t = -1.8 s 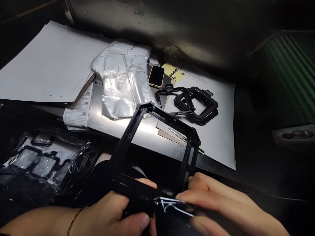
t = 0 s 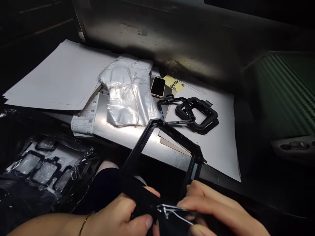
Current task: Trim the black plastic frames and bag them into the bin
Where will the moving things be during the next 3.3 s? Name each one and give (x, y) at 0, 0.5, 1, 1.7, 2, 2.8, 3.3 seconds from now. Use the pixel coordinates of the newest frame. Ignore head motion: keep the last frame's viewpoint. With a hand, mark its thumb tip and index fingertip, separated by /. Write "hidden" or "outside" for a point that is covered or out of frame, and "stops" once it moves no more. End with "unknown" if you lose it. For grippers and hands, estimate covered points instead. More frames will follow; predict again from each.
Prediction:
black plastic frame: (161, 178) (162, 179) (129, 187) (75, 156) (76, 161) (90, 180) (68, 176)
metal nail clipper: hidden (186, 164) (191, 142) (199, 140) stops
clear plastic bag: (129, 96) (129, 96) (129, 96) (123, 96) (123, 98) (134, 181) (106, 175)
left hand: (152, 218)/(162, 222) outside/(158, 187) (111, 168)/(114, 158) (83, 147)/(90, 152) (90, 148)/(99, 153) (124, 173)/(123, 169) (92, 155)/(92, 158)

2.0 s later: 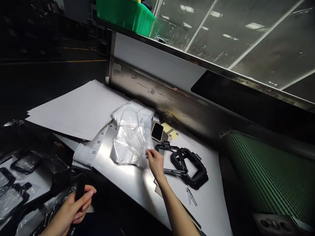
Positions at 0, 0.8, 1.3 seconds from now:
black plastic frame: (75, 199) (86, 229) (56, 218)
clear plastic bag: (133, 141) outside (115, 228)
left hand: (94, 186)/(96, 192) (122, 227)/(119, 221) (89, 194)/(87, 197)
right hand: (145, 150)/(145, 151) (131, 226)/(129, 234) (140, 197)/(138, 206)

